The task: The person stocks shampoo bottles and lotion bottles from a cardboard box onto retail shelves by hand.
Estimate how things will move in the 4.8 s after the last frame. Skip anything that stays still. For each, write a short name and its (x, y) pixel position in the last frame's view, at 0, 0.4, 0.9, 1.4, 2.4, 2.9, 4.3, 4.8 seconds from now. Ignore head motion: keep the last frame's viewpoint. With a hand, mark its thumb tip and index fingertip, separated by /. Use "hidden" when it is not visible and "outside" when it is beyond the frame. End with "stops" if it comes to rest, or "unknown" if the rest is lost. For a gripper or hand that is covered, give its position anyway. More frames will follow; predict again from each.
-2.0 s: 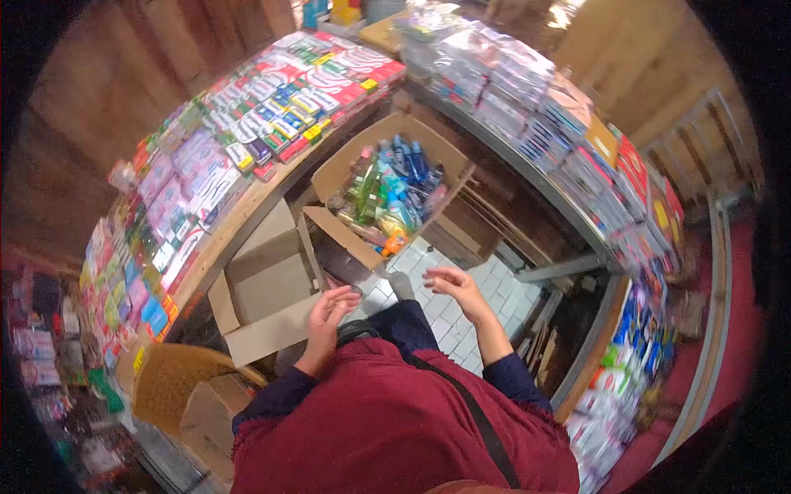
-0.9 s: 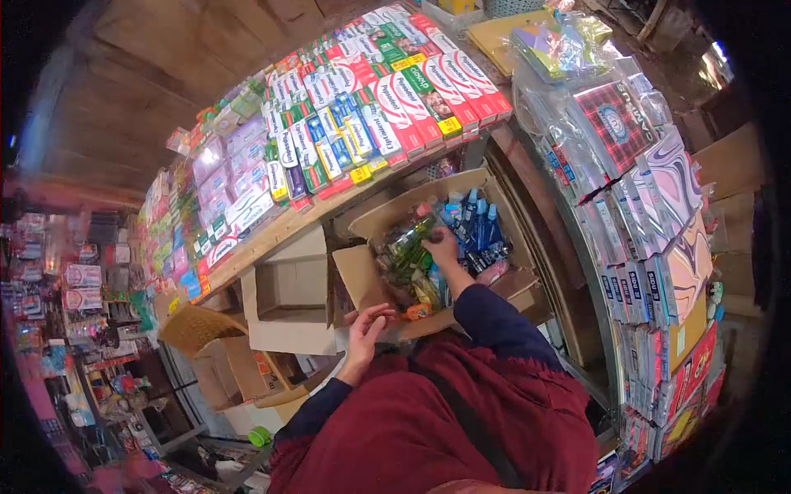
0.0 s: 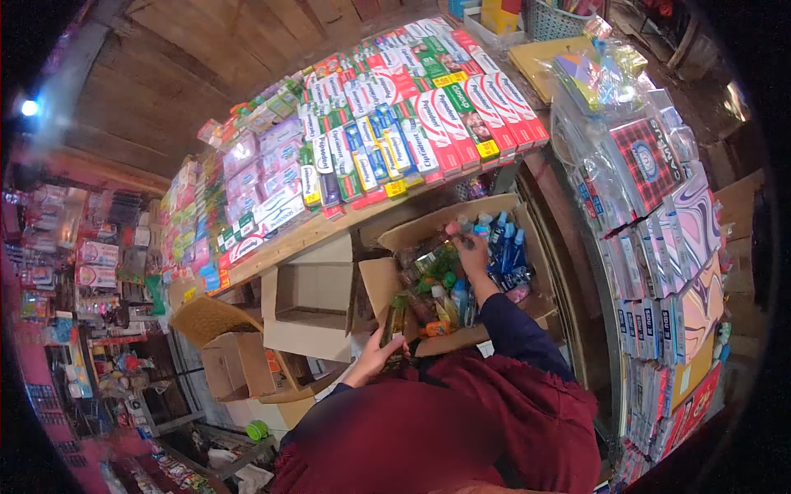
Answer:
olive green bottle with green cap: (394, 329) (383, 326) (330, 399) (324, 484) outside outside outside hidden
olive green bottle with green cap: (439, 258) (446, 271) (372, 426) outside outside stops
left hand: (400, 337)/(402, 327) (383, 338)/(394, 331) (310, 417)/(335, 418) outside outside outside outside outside
right hand: (454, 240)/(464, 237) (452, 271)/(464, 262) (399, 450)/(411, 442) outside unknown

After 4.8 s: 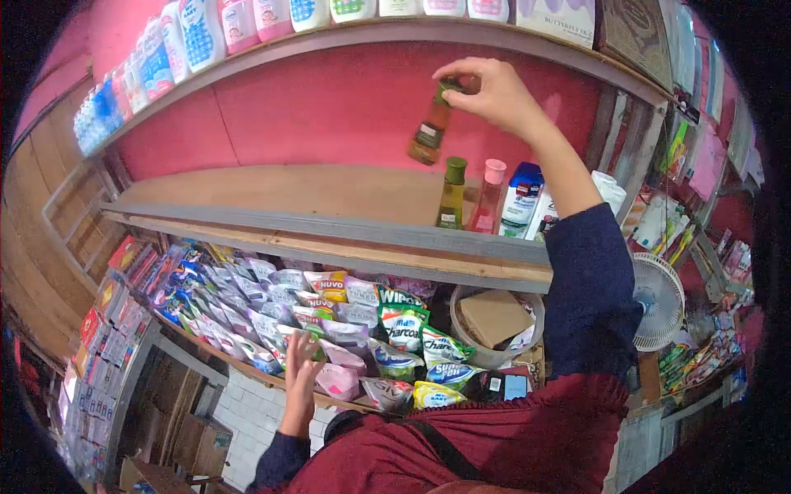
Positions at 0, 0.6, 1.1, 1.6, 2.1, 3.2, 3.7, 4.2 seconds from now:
olive green bottle with green cap: (431, 126) (449, 178) (443, 182) (445, 184) (446, 184) hidden hidden hidden
left hand: (308, 359)/(296, 330) (303, 394)/(296, 379) (306, 396)/(302, 384) (302, 400)/(298, 388) (299, 407)/(295, 394) outside unknown
right hand: (449, 95)/(440, 77) (458, 151)/(446, 141) (457, 154)/(444, 143) (459, 156)/(445, 145) (460, 153)/(446, 139) (105, 460)/(97, 459) outside outside

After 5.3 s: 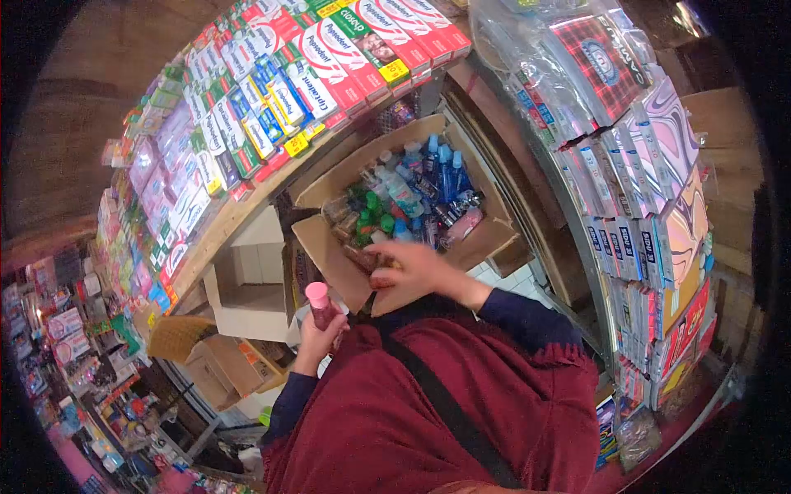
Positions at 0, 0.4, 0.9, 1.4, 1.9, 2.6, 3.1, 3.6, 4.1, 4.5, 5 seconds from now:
pink bottle with pink cap: (325, 314) (307, 324) (306, 337) (307, 351) (306, 364) (306, 374) (295, 462) outside outside outside outside
light blue bottle with blue cap: (403, 233) (403, 233) (403, 233) (403, 233) (403, 233) (412, 251) (295, 414) outside outside outside outside
left hand: (342, 316)/(340, 312) (318, 320)/(317, 319) (314, 332)/(315, 332) (316, 349)/(318, 348) (313, 360)/(315, 359) (311, 372)/(313, 369) (291, 473)/(298, 460) outside outside outside outside
right hand: (379, 277)/(372, 250) (449, 207)/(450, 204) (422, 266)/(421, 261) (381, 255)/(376, 237) (402, 237)/(395, 218) (396, 245)/(401, 230) (282, 431)/(270, 422) outside outside outside outside

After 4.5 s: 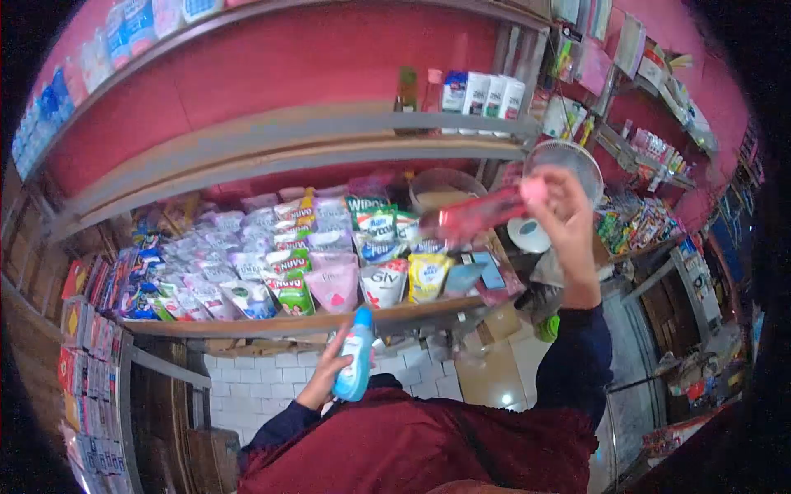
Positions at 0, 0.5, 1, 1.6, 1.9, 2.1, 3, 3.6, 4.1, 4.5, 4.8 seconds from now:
pink bottle with pink cap: (482, 212) (446, 33) (431, 72) (433, 81) (433, 79) (429, 88) (429, 88) hidden hidden hidden hidden
light blue bottle with blue cap: (355, 359) (315, 304) (370, 305) (403, 320) (410, 312) (411, 293) (370, 67) (374, 94) stops
left hand: (353, 360)/(350, 325) (296, 304)/(313, 302) (344, 316)/(352, 309) (377, 333)/(384, 322) (389, 323)/(389, 311) (399, 301)/(380, 289) (315, 293)/(291, 280) (250, 287)/(245, 276) (253, 285)/(250, 274) (262, 313)/(255, 303) (312, 361)/(295, 351)
right hand: (530, 200)/(537, 171) (458, 28)/(462, 15) (431, 68)/(424, 61) (426, 68)/(420, 67) (424, 60)/(421, 63) (418, 41)/(412, 40) (372, 56)/(367, 45) (378, 87)/(372, 78) (377, 86)/(372, 77) (376, 83)/(363, 71) (329, 59)/(315, 38)

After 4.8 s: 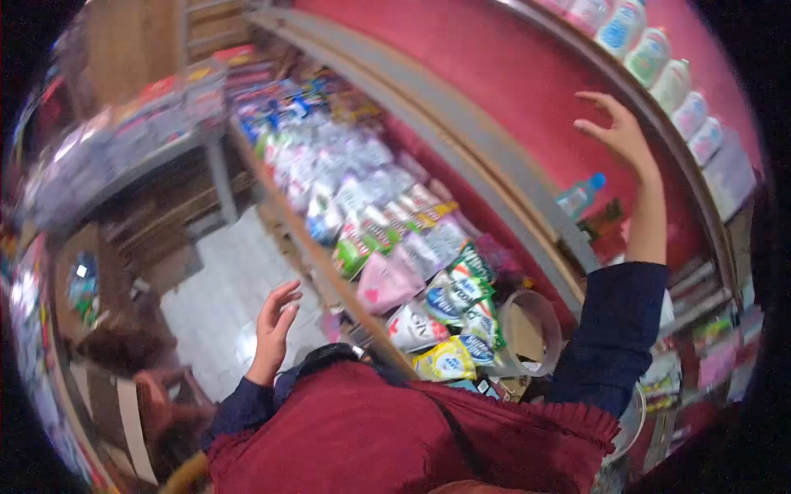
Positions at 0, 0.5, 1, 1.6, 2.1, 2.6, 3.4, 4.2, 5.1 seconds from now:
yellow bottle with white cap: hidden hidden (98, 304) (98, 304) (102, 302) (72, 286) (68, 322) (71, 330) (304, 382)
small orange bottle: hidden hidden (111, 305) (111, 305) (111, 305) hidden hidden (56, 309) (329, 386)
left hand: (294, 308)/(295, 286) (196, 379)/(184, 357) (87, 381)/(83, 368) (71, 396)/(70, 394) (47, 313)/(48, 315) (60, 298)/(58, 304) (61, 308)/(62, 317) (64, 323)/(71, 337) (286, 381)/(326, 395)
right hand: (579, 124)/(583, 96) (230, 293)/(202, 268) (145, 331)/(139, 323) (70, 273)/(70, 276) (98, 306)/(98, 301) (69, 285)/(66, 284) (110, 301)/(113, 303) (49, 307)/(50, 314) (302, 393)/(330, 399)

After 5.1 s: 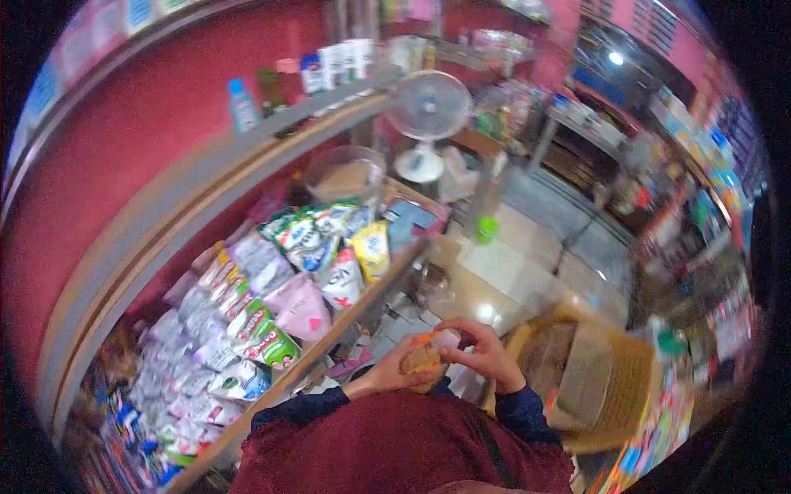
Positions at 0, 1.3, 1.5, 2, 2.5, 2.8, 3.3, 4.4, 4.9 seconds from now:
yellow bottle with white cap: (428, 359) (219, 129) (219, 132) stops
small orange bottle: (423, 340) (245, 329) (243, 321) (243, 326) (248, 325) (231, 290) (164, 198) (203, 155) (195, 158)
left hand: (432, 375)/(431, 341) (249, 329)/(218, 321) (245, 323)/(217, 311) (245, 326)/(219, 313) (252, 326)/(220, 311) (236, 299)/(192, 284) (219, 292)/(173, 273) (233, 340)/(205, 329) (291, 357)/(252, 358)
right hand: (442, 354)/(439, 331) (215, 114)/(205, 106) (216, 120)/(207, 114) (220, 117)/(211, 111) (221, 116)/(207, 104) (178, 197)/(172, 189) (163, 176)/(155, 171) (205, 155)/(201, 150) (194, 108)/(180, 92)

